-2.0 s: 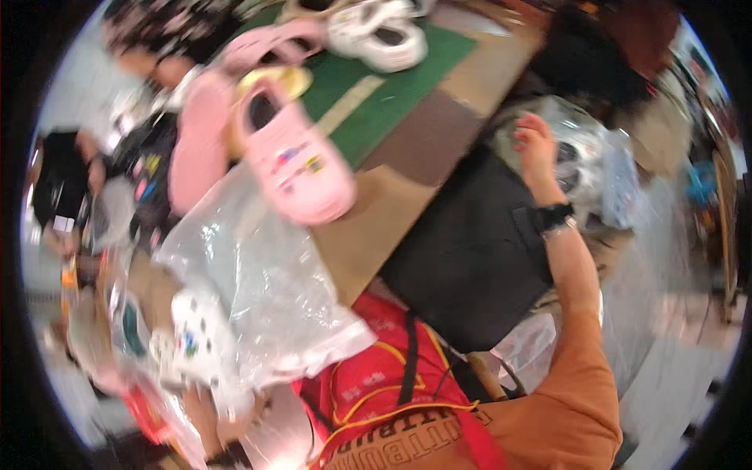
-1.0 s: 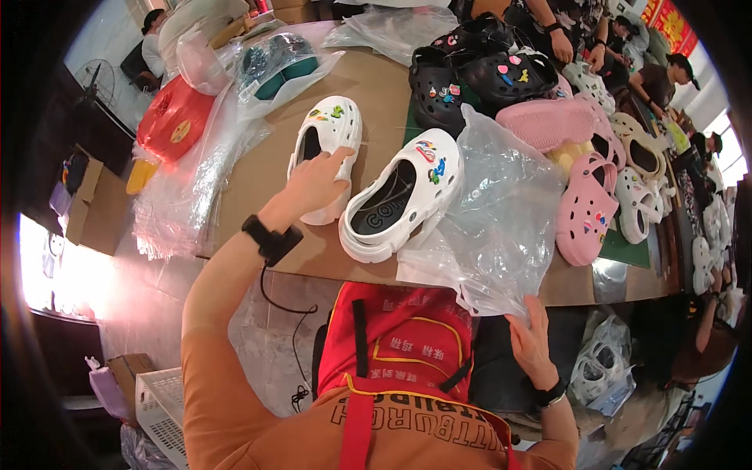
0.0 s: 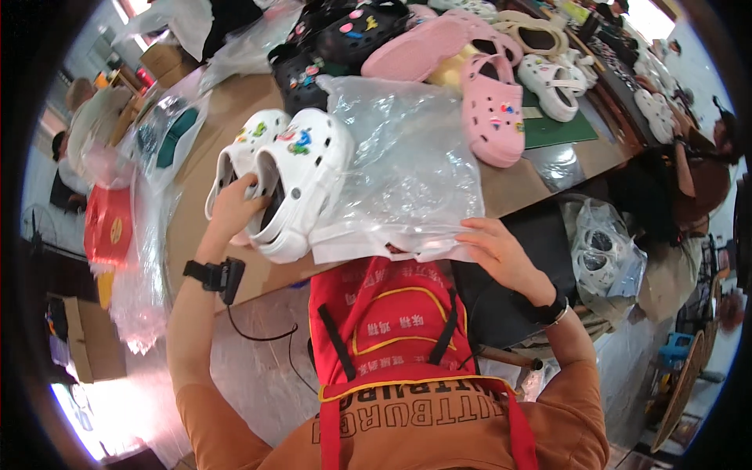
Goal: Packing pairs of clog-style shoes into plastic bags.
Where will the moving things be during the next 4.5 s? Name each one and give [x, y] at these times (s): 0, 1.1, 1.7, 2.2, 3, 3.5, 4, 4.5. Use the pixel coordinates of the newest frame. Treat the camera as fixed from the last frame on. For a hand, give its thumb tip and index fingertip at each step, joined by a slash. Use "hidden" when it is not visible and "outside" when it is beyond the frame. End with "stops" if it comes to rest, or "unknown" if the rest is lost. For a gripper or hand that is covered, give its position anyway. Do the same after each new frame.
white clog with green and orange charms: [244, 164] hidden [327, 195] [303, 189] [301, 198] [316, 186] [318, 193] [317, 200]
white clog with blue and green charms: [300, 182] [195, 177] [374, 268] [359, 249] [359, 236] [368, 227] [377, 231] [374, 237]
clear plastic bag: [399, 170] [369, 166] [385, 128] [401, 112] [405, 116] [404, 110] [400, 111] [399, 114]
left hand: [267, 198]/[259, 180] [167, 243]/[173, 220] [321, 296]/[327, 255] [308, 265]/[303, 250] [314, 257]/[308, 243] [328, 254]/[316, 236] [297, 245]/[298, 222] [254, 194]/[257, 210]
right hand: [472, 251]/[462, 238] [441, 198]/[437, 160] [460, 212]/[451, 170] [447, 231]/[430, 192] [411, 258]/[402, 226] [416, 253]/[415, 218] [404, 260]/[421, 222] [398, 259]/[426, 218]

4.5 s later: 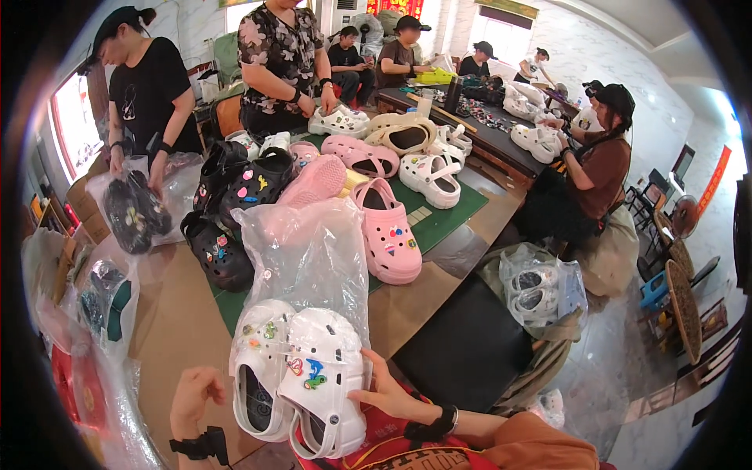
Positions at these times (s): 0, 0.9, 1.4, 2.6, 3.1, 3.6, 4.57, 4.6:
white clog with green and orange charms: [263, 364] [290, 384] [298, 404] [305, 421] [302, 429] [299, 424] stops
white clog with blue and green charms: [323, 378] [363, 381] [364, 396] [367, 405] [364, 410] [356, 397] [344, 404] [344, 406]
clear plastic bag: [305, 264] [305, 285] [306, 302] [294, 340] [300, 350] [281, 348] [274, 344] [272, 342]
left hand: [209, 371]/[217, 384] [251, 383]/[253, 369] [264, 406]/[260, 392] [272, 434]/[270, 430] [277, 449]/[275, 446] [275, 439]/[274, 426] [279, 428]/[275, 423] [280, 430]/[277, 426]
right hand: [351, 394]/[361, 351] [391, 382]/[378, 353] [394, 377]/[383, 368] [413, 381]/[418, 391] [415, 412]/[421, 417] [399, 390]/[387, 375] [359, 392]/[357, 389] [362, 396]/[360, 394]

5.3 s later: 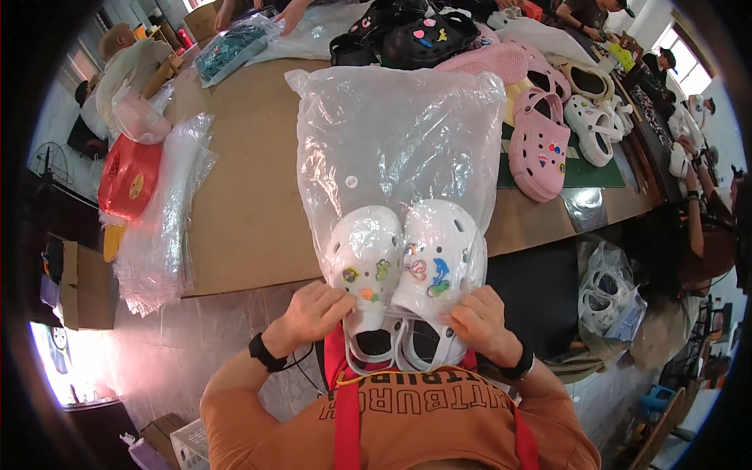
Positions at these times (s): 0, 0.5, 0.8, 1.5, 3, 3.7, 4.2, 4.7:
white clog with green and orange charms: [367, 276] [354, 278] [353, 269] [384, 207] [328, 180] [333, 154] [346, 175] [404, 187]
white clog with blue and green charms: [437, 276] [425, 279] [424, 278] [502, 174] [392, 192] [395, 169] [411, 196] [559, 246]
clear plastic bag: [399, 182] [390, 185] [395, 185] [375, 119] [352, 206] [339, 181] [371, 213] [458, 233]
clear plastic bag with printed label: hidden [566, 38] [566, 38] [566, 38] [463, 5] [407, 269] [451, 293] [511, 283]
left hand: [346, 309]/[347, 303] [328, 314]/[318, 295] [330, 306]/[324, 280] [300, 187]/[301, 162] [240, 222]/[247, 219] [239, 201]/[244, 193] [271, 239]/[275, 236] [490, 209]/[455, 220]
right hand: [445, 315]/[457, 316] [459, 318]/[466, 283] [456, 311]/[452, 292] [563, 170]/[544, 163] [506, 45]/[505, 38] [445, 327]/[435, 316] [415, 335]/[404, 323] [485, 263]/[458, 251]

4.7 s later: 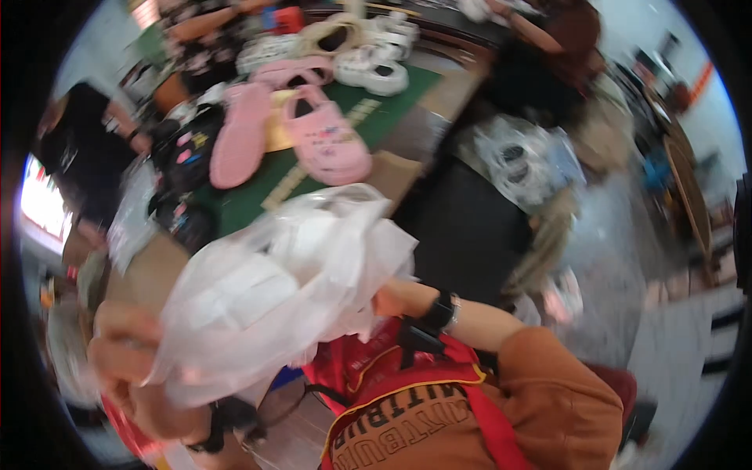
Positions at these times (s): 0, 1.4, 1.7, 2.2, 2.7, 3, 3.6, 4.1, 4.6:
white clog with green and orange charms: [241, 288] [477, 176] stops
white clog with blue and green charms: [329, 241] [507, 182] stops
clear plastic bag: [270, 300] [489, 195] stops
clear plastic bag with printed label: [370, 276] [430, 223] [402, 210] [242, 197] [263, 267] [263, 273] [256, 277] [267, 268] [267, 245]
left hand: [153, 353]/[156, 366] [442, 197]/[444, 173] [354, 222]/[343, 193] [207, 273]/[196, 254] [238, 325]/[234, 312] [236, 332]/[225, 314] [214, 317]/[208, 305] [247, 173]/[233, 152] [243, 171]/[215, 150]
right hand: [348, 275]/[323, 287] [432, 196]/[418, 185] [331, 267]/[332, 217] [327, 229]/[320, 187] [317, 247]/[303, 221] [324, 263]/[303, 233] [344, 283]/[325, 281] [333, 281]/[318, 273] [325, 281]/[318, 271]

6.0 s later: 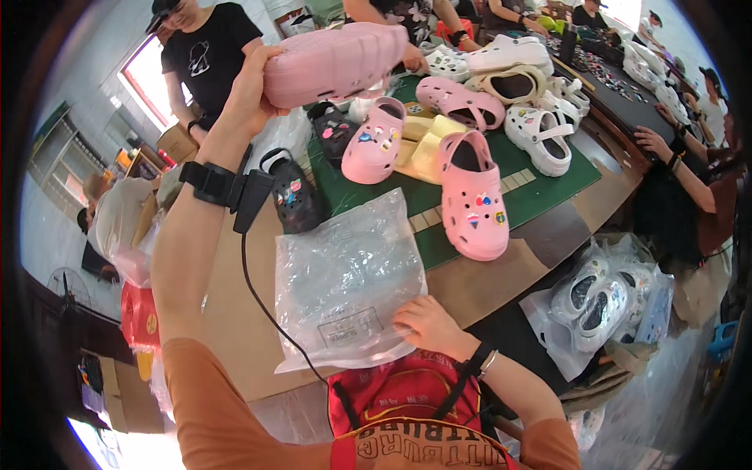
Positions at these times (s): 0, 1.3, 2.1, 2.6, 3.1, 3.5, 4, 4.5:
pink clog with car and green charms: [335, 65] [308, 242] [274, 203] [317, 152] [326, 153] [323, 155] [237, 288] [234, 364]
pink clog with bottle and blue charms: [375, 141] [375, 141] [375, 141] [375, 141] [368, 158] [368, 153] [252, 220] [213, 323]
left hand: [276, 50]/[285, 60] [284, 243]/[286, 231] [273, 199]/[274, 168] [332, 139]/[311, 121] [357, 158]/[357, 141] [354, 160]/[345, 146] [215, 234]/[225, 228] [210, 337]/[217, 329]

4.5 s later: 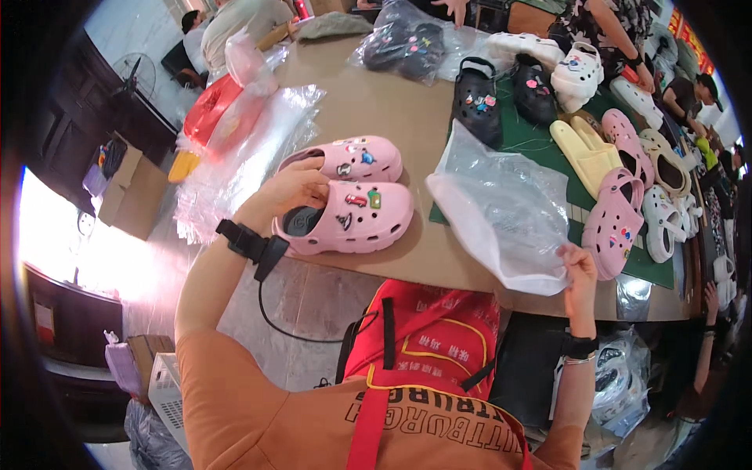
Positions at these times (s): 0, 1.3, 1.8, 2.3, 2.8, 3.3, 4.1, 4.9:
clear plastic bag with printed label: [505, 211] [490, 187] [504, 195] [501, 200] [502, 204] [494, 206] [487, 163] [478, 214]
pink clog with car and green charms: [347, 217] [426, 321] [431, 277] [439, 263] [461, 267] [458, 270] [512, 243] [543, 180]
pink clog with bottle and blue charms: [347, 161] [462, 235] [426, 215] [427, 210] [419, 215] [419, 220] [434, 217] [461, 165]
left hand: [324, 173]/[331, 171] [386, 260]/[406, 246] [412, 230]/[395, 227] [425, 221]/[409, 220] [436, 240]/[430, 229] [390, 191]/[398, 179] [405, 178]/[411, 190] [415, 134]/[425, 121]
right hand: [566, 262]/[571, 261] [503, 262]/[525, 221] [523, 283]/[519, 243] [488, 294]/[487, 259] [467, 314]/[456, 289] [471, 330]/[483, 308] [548, 262]/[542, 263] [580, 186]/[572, 192]

